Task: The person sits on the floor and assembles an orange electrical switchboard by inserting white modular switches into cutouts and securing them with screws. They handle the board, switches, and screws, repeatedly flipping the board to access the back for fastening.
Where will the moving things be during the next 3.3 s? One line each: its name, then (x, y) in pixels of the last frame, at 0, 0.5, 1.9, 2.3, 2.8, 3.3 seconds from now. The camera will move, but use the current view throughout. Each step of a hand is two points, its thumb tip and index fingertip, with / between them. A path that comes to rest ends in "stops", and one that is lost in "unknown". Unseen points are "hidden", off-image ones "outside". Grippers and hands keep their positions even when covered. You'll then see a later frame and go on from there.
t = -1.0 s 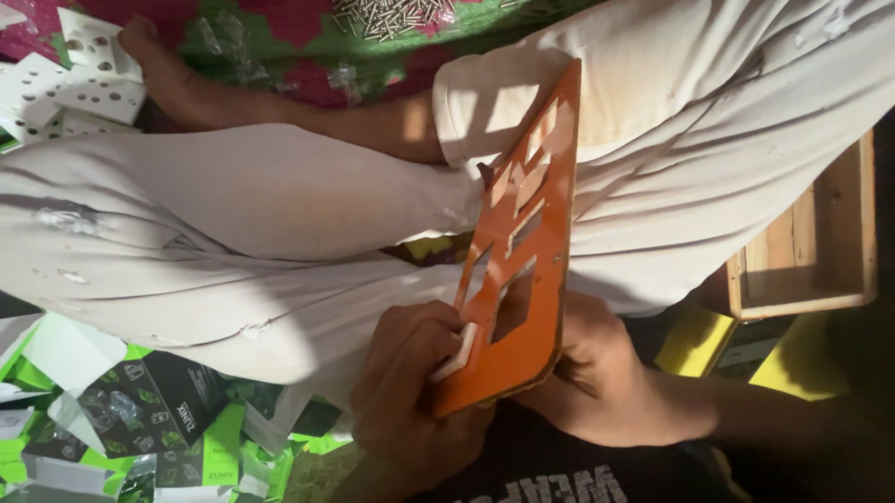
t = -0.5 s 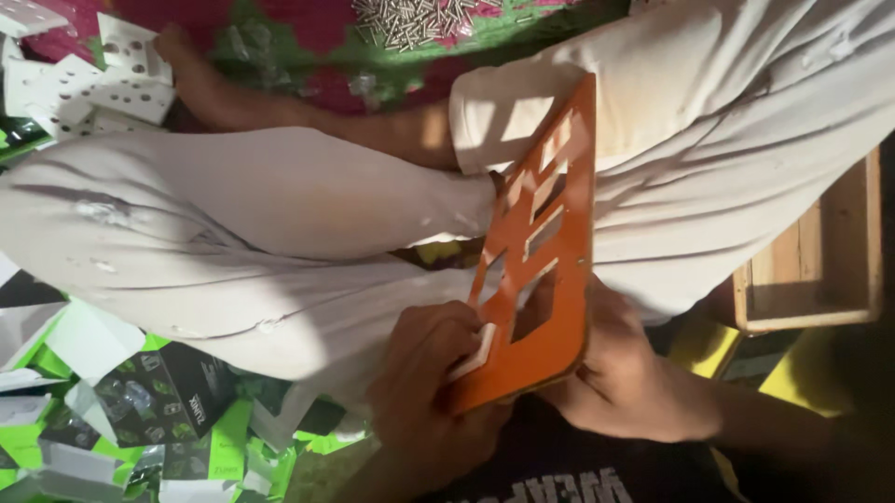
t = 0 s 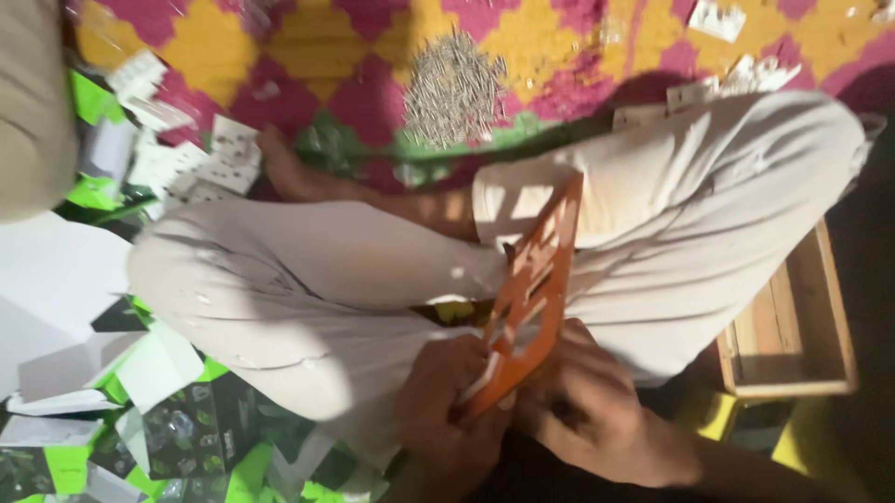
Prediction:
orange switchboard panel with cutouts: (531, 296) (521, 299) (486, 280) (521, 298) (525, 308) (519, 302)
left hand: (521, 381)/(488, 367) (490, 371)/(482, 353) (478, 340)/(465, 320) (497, 389)/(475, 368) (512, 395)/(490, 383) (508, 384)/(480, 363)
right hand: (527, 395)/(521, 382) (506, 385)/(511, 374) (491, 388)/(469, 381) (501, 394)/(483, 379) (506, 411)/(499, 408) (514, 390)/(499, 395)

